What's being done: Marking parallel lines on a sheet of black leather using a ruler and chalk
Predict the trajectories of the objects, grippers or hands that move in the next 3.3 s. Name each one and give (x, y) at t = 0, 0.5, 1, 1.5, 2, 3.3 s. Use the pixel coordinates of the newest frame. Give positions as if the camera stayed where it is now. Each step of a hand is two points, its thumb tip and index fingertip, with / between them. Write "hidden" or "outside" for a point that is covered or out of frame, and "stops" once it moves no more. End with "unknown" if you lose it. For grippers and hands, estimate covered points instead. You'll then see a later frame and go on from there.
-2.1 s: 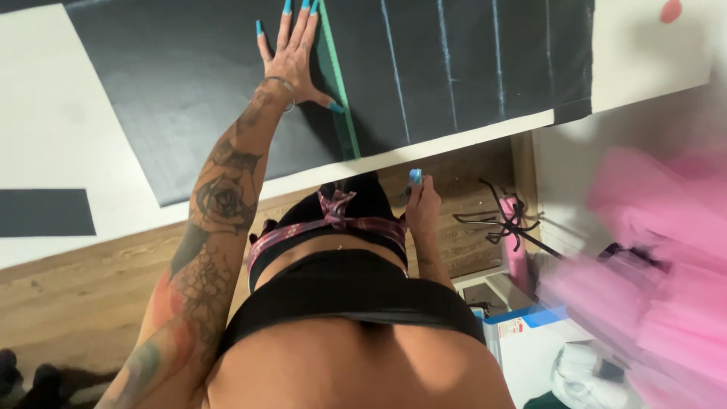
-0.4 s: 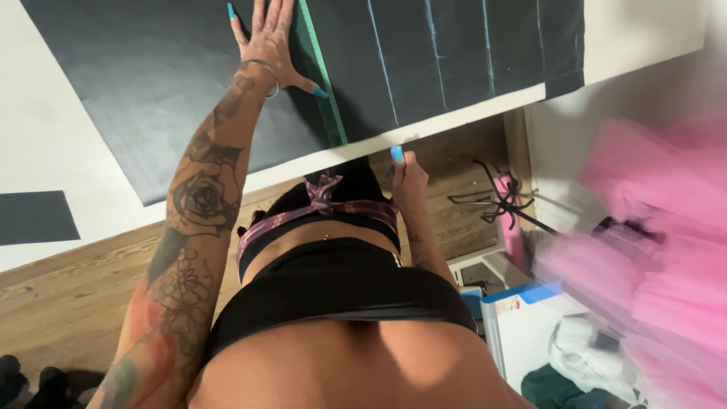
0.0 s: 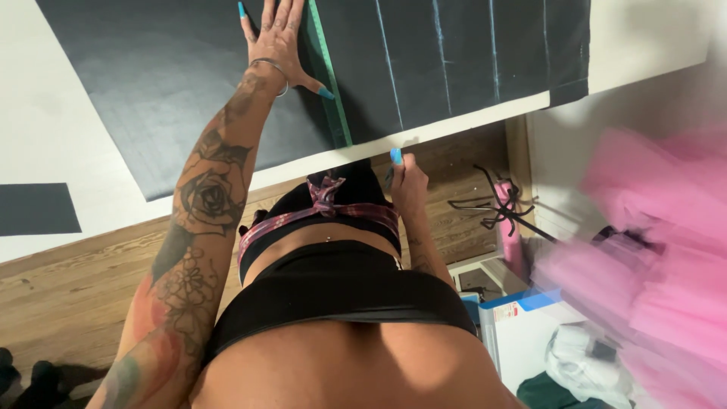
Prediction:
green transparent ruler: (321, 59) (323, 62) (324, 65) (322, 64) (319, 52) (314, 39)
blue tailor's chalk: (395, 156) (391, 140) (372, 132) (385, 146) (366, 126) outside
right hand: (397, 158)/(398, 173) (395, 150)/(392, 155) (377, 141)/(378, 152) (389, 153)/(389, 162) (371, 134)/(375, 141) outside

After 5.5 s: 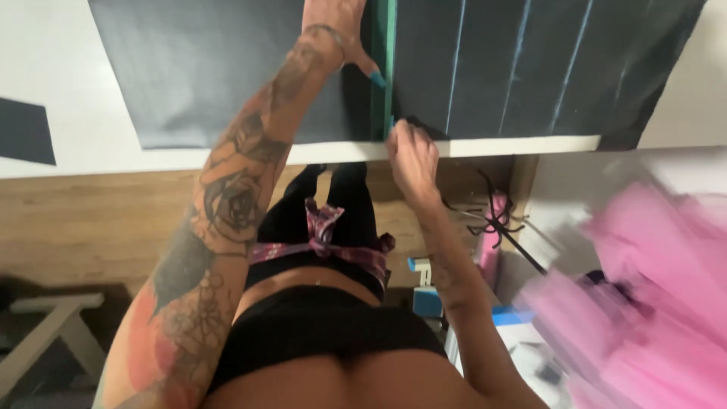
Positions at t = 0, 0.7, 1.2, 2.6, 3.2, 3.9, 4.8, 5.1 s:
green transparent ruler: hidden hidden hidden (421, 101) (465, 108) (500, 67) (364, 95) (356, 91)
blue tailor's chalk: (393, 123) (387, 100) (397, 155) (483, 144) (478, 152) (533, 92) (465, 118) (499, 109)
right hand: (396, 136)/(400, 141) (390, 116)/(394, 119) (399, 156)/(402, 150) (491, 141)/(485, 118) (484, 153)/(484, 130) (535, 98)/(531, 77) (462, 118)/(459, 95) (498, 111)/(488, 98)

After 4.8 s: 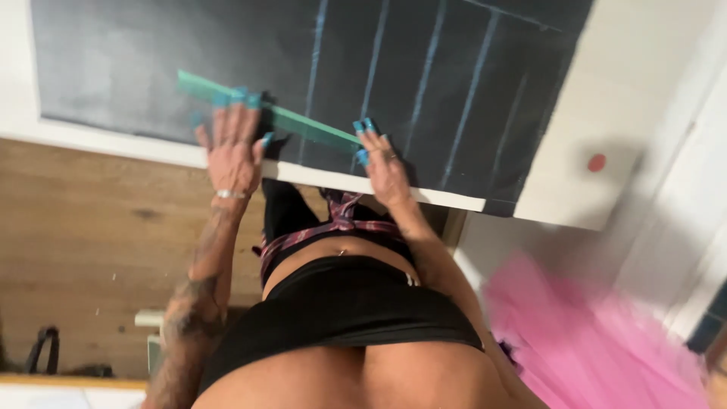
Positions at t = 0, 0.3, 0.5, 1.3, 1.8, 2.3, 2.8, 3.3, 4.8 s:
green transparent ruler: (273, 115) (264, 108) (265, 107) (262, 101) (259, 99) (259, 99) (233, 35) (219, 23) (215, 30)
blue tailor's chalk: (362, 157) (385, 152) (370, 159) (364, 156) (363, 155) (368, 147) (254, 170) (209, 162) (209, 164)
left hand: (267, 137)/(252, 103) (287, 136)/(270, 102) (297, 138)/(285, 106) (295, 134)/(285, 99) (294, 133)/(282, 100) (253, 119)/(217, 94) (243, 57)/outside (210, 77)/outside (211, 80)/outside
right hand: (360, 157)/(359, 137) (382, 153)/(378, 142) (369, 158)/(369, 150) (360, 155)/(361, 152) (360, 155)/(358, 148) (367, 148)/(363, 140) (257, 172)/(253, 148) (215, 166)/(210, 143) (208, 164)/(210, 143)

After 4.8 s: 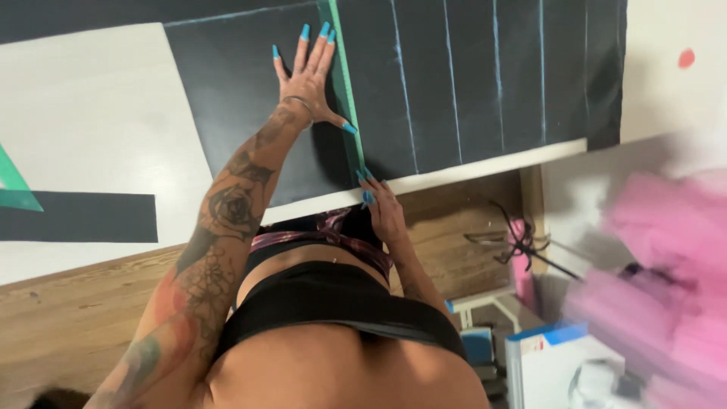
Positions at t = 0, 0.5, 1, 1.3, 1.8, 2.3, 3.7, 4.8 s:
green transparent ruler: (343, 91) (344, 94) (344, 94) (348, 91) (350, 103) hidden (350, 111) hidden
blue tailor's chalk: (368, 198) (368, 199) (368, 200) (377, 197) (434, 207) (397, 211) (371, 207) (424, 206)
right hand: (370, 197)/(361, 181) (368, 197)/(361, 181) (369, 199)/(363, 181) (382, 199)/(375, 182) (435, 211)/(421, 203) (400, 212)/(398, 193) (375, 205)/(371, 185) (425, 210)/(415, 216)

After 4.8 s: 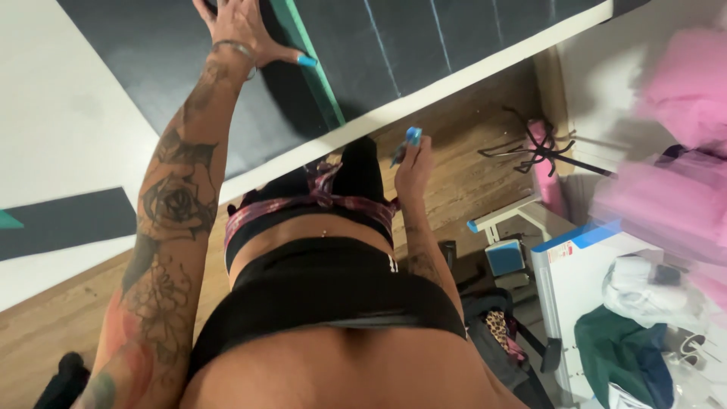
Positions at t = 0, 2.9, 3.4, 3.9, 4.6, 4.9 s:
green transparent ruler: hidden hidden (299, 29) (300, 30) (290, 21) (283, 14)
blue tailor's chalk: (413, 135) (351, 115) (340, 108) (332, 80) (308, 25) outside
right hand: (414, 139)/(406, 148) (358, 123)/(363, 127) (346, 110)/(349, 116) (338, 86)/(339, 86) (317, 35)/(324, 42) outside

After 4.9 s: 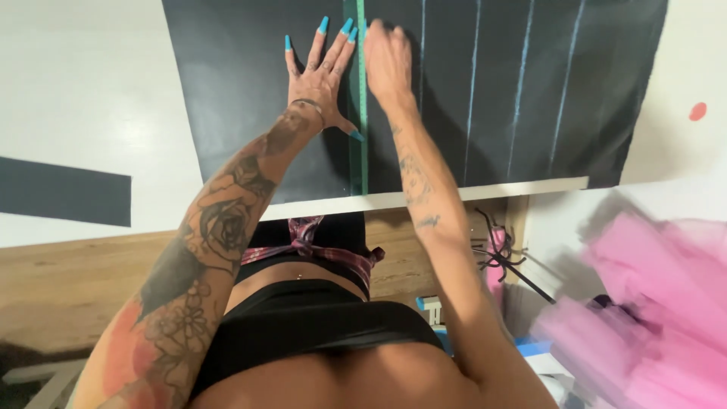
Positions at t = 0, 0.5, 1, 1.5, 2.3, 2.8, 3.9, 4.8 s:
green transparent ruler: (357, 91) (358, 92) (363, 99) (314, 110) (326, 108) (379, 88) (405, 58) (404, 67)
blue tailor's chalk: (367, 26) (364, 16) (368, 212) (460, 223) (477, 232) (416, 155) (438, 75) (424, 134)
left hand: (356, 136)/(354, 40) (356, 134)/(354, 39) (361, 136)/(356, 36) (318, 152)/(303, 48) (312, 123)/(324, 93) (367, 105)/(372, 69) (357, 105)/(346, 74) (356, 131)/(359, 95)
right hand: (373, 36)/(377, 40) (370, 24)/(374, 22) (374, 230)/(377, 220) (458, 235)/(443, 239) (465, 243)/(453, 244) (416, 157)/(415, 140) (444, 79)/(435, 58) (426, 134)/(426, 112)

